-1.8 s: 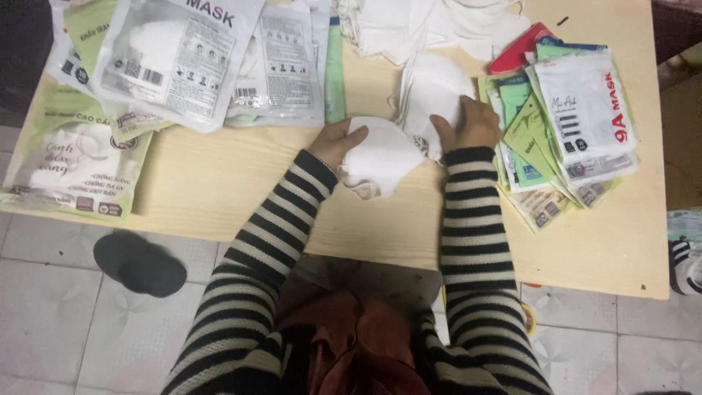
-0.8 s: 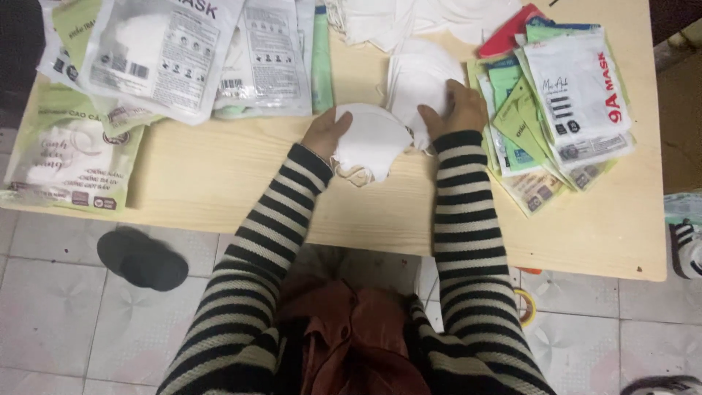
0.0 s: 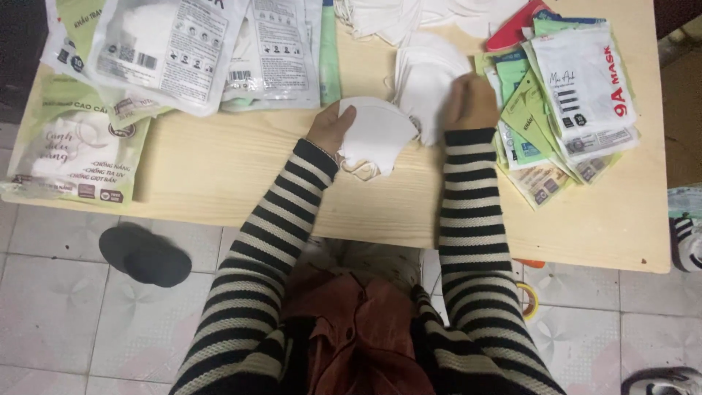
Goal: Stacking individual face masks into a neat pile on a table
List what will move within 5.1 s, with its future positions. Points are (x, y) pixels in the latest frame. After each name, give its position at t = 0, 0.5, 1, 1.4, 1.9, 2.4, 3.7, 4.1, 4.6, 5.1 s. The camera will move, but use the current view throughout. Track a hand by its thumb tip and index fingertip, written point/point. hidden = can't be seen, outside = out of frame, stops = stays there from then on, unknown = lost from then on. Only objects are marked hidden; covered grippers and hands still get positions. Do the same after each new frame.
stack of white face masks: (374, 134) (368, 137) (381, 139) (382, 142) (379, 141) (376, 140) (383, 146) (379, 144) (376, 140) (371, 140)
white face mask: (432, 92) (375, 141) hidden hidden hidden hidden hidden hidden hidden hidden
white face mask: hidden hidden hidden hidden hidden hidden (428, 85) (431, 88) (386, 135) (379, 136)
left hand: (354, 110)/(361, 102) (344, 102)/(349, 97) (362, 119)/(365, 104) (363, 120)/(367, 105) (360, 118)/(364, 105) (356, 115)/(360, 104) (363, 128)/(372, 112) (357, 123)/(370, 116) (351, 102)/(365, 109) (347, 103)/(360, 108)
right hand: (459, 87)/(458, 89) (391, 116)/(390, 109) (437, 93)/(455, 78) (432, 104)/(455, 82) (446, 95)/(447, 96) (468, 85)/(469, 90) (425, 105)/(455, 78) (456, 83)/(461, 84) (395, 111)/(405, 95) (404, 121)/(411, 115)

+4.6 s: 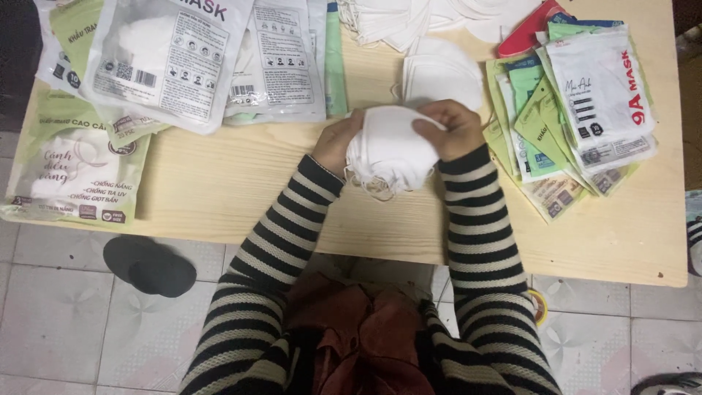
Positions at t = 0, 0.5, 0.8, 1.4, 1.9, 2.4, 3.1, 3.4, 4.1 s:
white face mask: (399, 143) (390, 142) (411, 120) (391, 146) hidden hidden hidden hidden hidden
white face mask: (442, 79) (442, 79) (442, 79) (442, 79) (442, 79) (442, 79) (442, 79) (438, 90) (389, 141)
left hand: (362, 110)/(377, 116) (357, 109)/(370, 114) (355, 111)/(365, 113) (367, 118)/(368, 116) (374, 130)/(379, 126) (384, 138)/(394, 124) (369, 124)/(379, 118) (366, 120)/(373, 112) (357, 113)/(369, 107)
right hand: (408, 118)/(420, 101) (416, 126)/(424, 119) (444, 111)/(450, 110) (423, 118)/(427, 117) (437, 101)/(471, 71) (436, 102)/(472, 76) (438, 105)/(481, 62) (467, 87)/(471, 85) (403, 118)/(412, 113)

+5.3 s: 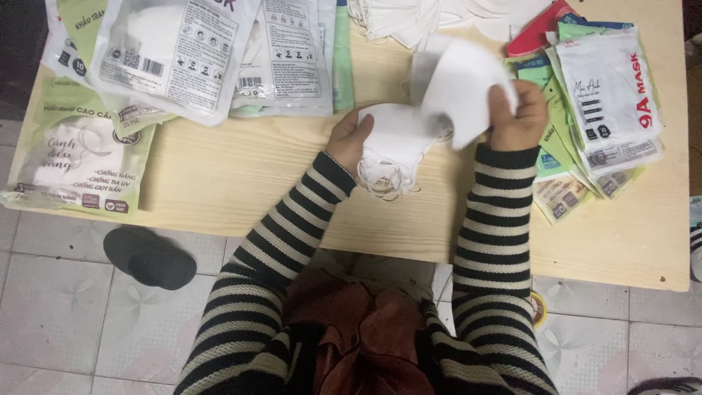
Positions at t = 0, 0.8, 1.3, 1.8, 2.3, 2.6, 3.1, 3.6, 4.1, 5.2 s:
white face mask: (465, 90) (399, 135) hidden hidden hidden hidden hidden hidden hidden hidden
white face mask: hidden (446, 78) (446, 78) (434, 110) (400, 133) hidden hidden hidden hidden hidden
white face mask: hidden hidden hidden hidden (446, 79) (446, 79) (446, 79) (446, 80) (470, 78) (400, 136)
right hand: (494, 84)/(507, 83) (450, 87)/(459, 87) (453, 92)/(483, 65) (449, 95)/(460, 95) (416, 112)/(422, 113) (454, 86)/(476, 69) (441, 97)/(485, 60) (474, 82)/(479, 73) (512, 75)/(514, 81) (447, 94)/(489, 60)

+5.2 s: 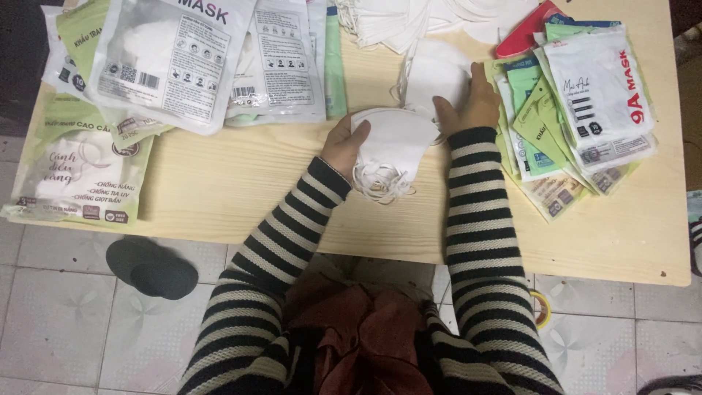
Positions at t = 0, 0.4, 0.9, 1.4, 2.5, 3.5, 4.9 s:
white face mask: (437, 79) (437, 79) (444, 91) (392, 139) hidden hidden hidden
white face mask: hidden hidden hidden (441, 78) (451, 100) (397, 149) hidden
white face mask: hidden hidden hidden hidden hidden (435, 84) (416, 117)
left hand: (367, 123)/(374, 114) (368, 122)/(374, 115) (366, 121)/(371, 113) (366, 118)/(367, 107) (376, 125)/(385, 122) (375, 130)/(383, 132) (375, 129)/(385, 125)
right hand: (438, 98)/(478, 64) (436, 101)/(483, 66) (475, 88)/(481, 88) (425, 112)/(425, 110) (475, 89)/(482, 90) (434, 101)/(476, 64) (424, 109)/(424, 103)

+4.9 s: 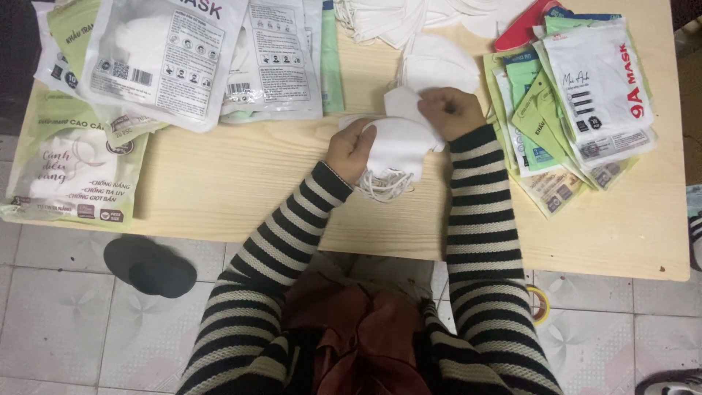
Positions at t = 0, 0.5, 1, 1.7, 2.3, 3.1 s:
white face mask: (412, 112) (405, 129) (450, 124) (393, 141) hidden hidden
white face mask: (441, 66) (441, 66) (441, 66) (441, 66) (441, 66) (415, 122)
right hand: (421, 103)/(420, 97) (408, 130)/(402, 106) (449, 119)/(456, 90) (396, 119)/(409, 108) (437, 91)/(472, 61) (443, 103)/(449, 104)

